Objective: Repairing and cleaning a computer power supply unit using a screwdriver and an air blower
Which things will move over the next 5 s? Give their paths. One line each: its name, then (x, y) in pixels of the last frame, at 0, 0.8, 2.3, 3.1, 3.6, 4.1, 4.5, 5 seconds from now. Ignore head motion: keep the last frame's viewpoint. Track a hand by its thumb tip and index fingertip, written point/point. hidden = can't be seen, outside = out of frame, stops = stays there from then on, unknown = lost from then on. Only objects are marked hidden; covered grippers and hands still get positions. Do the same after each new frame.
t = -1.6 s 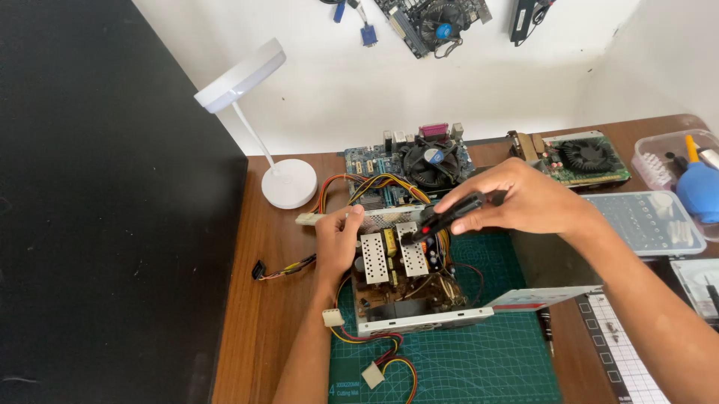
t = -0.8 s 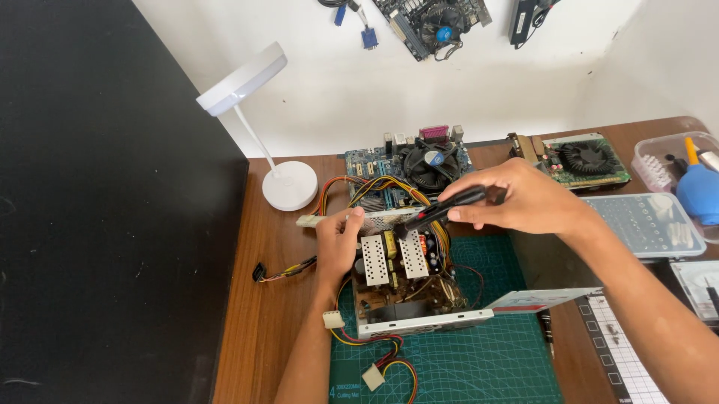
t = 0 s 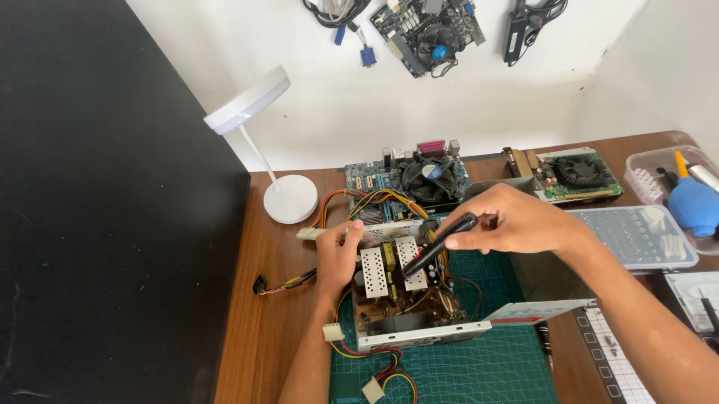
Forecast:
black cleaning brush pen: (439, 244) (430, 242) (438, 225) (433, 234) (427, 237) (437, 227) (446, 228) (437, 222)
right hand: (451, 248)/(435, 235) (453, 247)/(432, 225) (454, 218)/(446, 209) (452, 237)/(429, 222) (454, 245)/(423, 227) (451, 229)/(431, 215) (455, 217)/(451, 221) (451, 220)/(443, 219)

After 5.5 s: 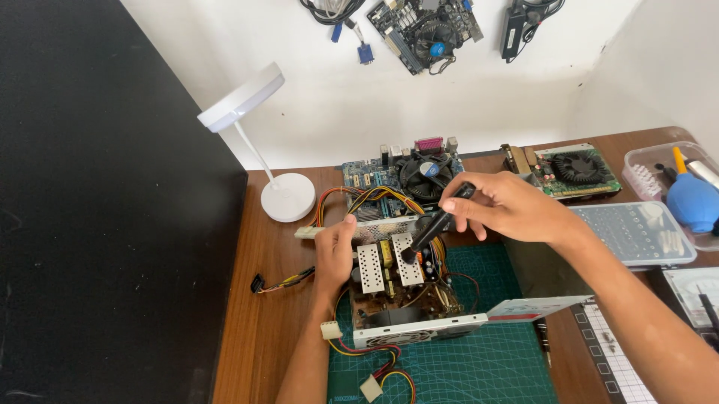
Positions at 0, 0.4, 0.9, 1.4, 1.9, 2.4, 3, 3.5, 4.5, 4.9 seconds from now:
black cleaning brush pen: (439, 222) (447, 232) (444, 227) (446, 233) (445, 229) (445, 225) (449, 231) (444, 226) (436, 241) (437, 255)
right hand: (448, 209)/(442, 214) (450, 208)/(447, 215) (450, 210)/(444, 215) (448, 212)/(446, 219) (451, 213)/(445, 218) (449, 208)/(446, 214) (450, 231)/(439, 229) (454, 226)/(439, 225) (454, 232)/(448, 240) (456, 239)/(464, 257)

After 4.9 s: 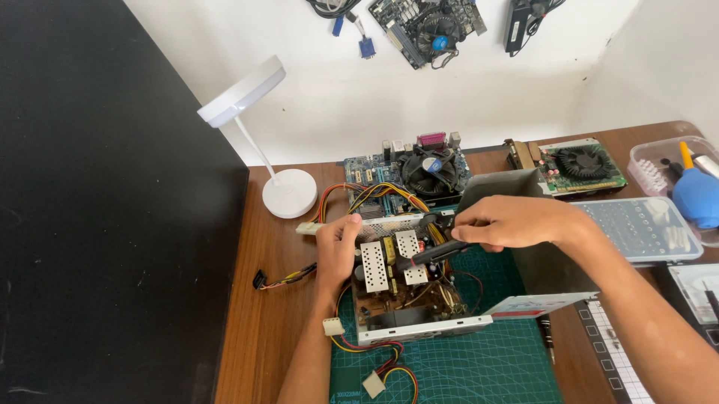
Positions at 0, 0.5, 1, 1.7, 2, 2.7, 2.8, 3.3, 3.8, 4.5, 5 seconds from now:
black cleaning brush pen: (440, 251) (447, 244) (445, 245) (445, 243) (447, 240) (445, 249) (447, 247) (445, 240) (445, 240) (436, 233) (445, 229)
right hand: (460, 235)/(467, 253) (465, 226)/(473, 253) (458, 245)/(466, 252) (459, 230)/(446, 234) (455, 247)/(456, 236) (459, 230)/(447, 238) (456, 229)/(445, 235) (450, 226)/(467, 244) (451, 222)/(455, 236) (455, 221)/(447, 231) (462, 211)/(455, 219)

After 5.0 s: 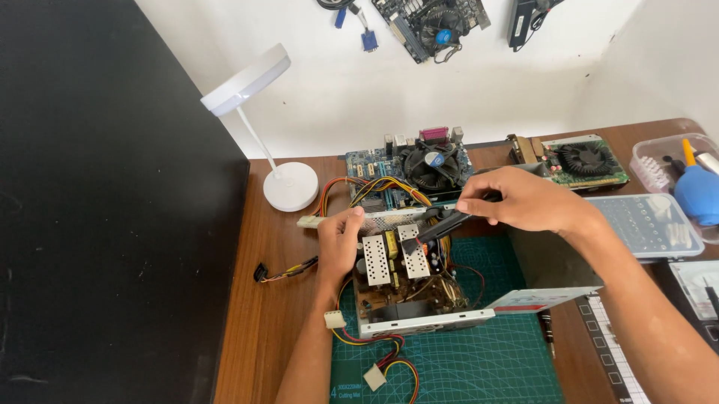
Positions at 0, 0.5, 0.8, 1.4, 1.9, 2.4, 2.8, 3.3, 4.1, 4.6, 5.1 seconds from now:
black cleaning brush pen: (449, 223) (453, 223) (450, 223) (446, 235) (444, 236) (447, 230) (448, 232) (444, 237) (446, 230) (447, 243) (445, 248)
right hand: (467, 206)/(460, 213) (464, 218)/(454, 210) (471, 228)/(458, 216) (466, 228)/(462, 239) (464, 214)/(469, 241) (456, 224)/(456, 224) (460, 232)/(463, 234) (460, 221)/(464, 235) (459, 214)/(458, 222) (460, 232)/(466, 246) (460, 227)/(466, 247)

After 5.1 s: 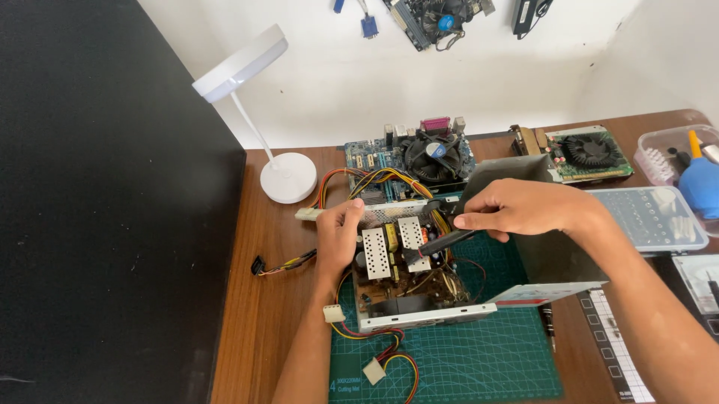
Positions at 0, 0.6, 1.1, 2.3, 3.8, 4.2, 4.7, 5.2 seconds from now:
black cleaning brush pen: (446, 240) (451, 219) (445, 234) (449, 218) (453, 214) (449, 218) (447, 224) (446, 227)
right hand: (461, 219)/(467, 239) (460, 228)/(452, 215) (467, 224)/(463, 237) (456, 214)/(453, 209) (467, 194)/(464, 208) (459, 200)/(446, 204) (461, 212)/(454, 223) (466, 210)/(471, 234)

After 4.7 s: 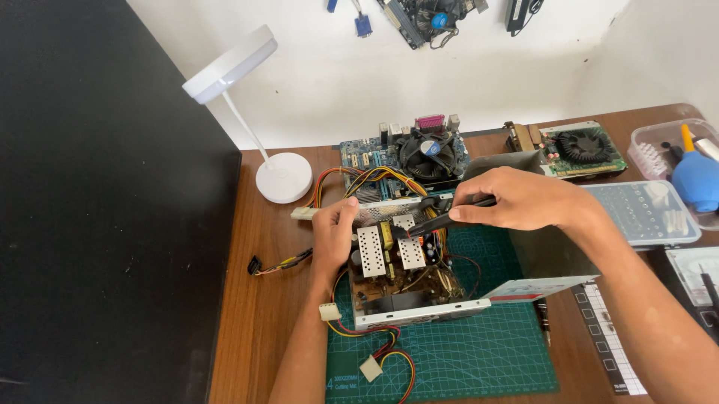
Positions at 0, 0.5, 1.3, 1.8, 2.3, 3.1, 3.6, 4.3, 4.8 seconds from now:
black cleaning brush pen: (442, 220) (441, 223) (439, 221) (443, 222) (449, 231) (437, 213) (435, 233) (407, 242) (403, 247)
right hand: (455, 208)/(449, 220) (460, 206)/(466, 230) (456, 211)/(439, 210) (456, 209)/(449, 218) (456, 228)/(451, 230) (461, 211)/(430, 203) (455, 234)/(428, 227) (414, 250)/(418, 244) (404, 245)/(441, 244)

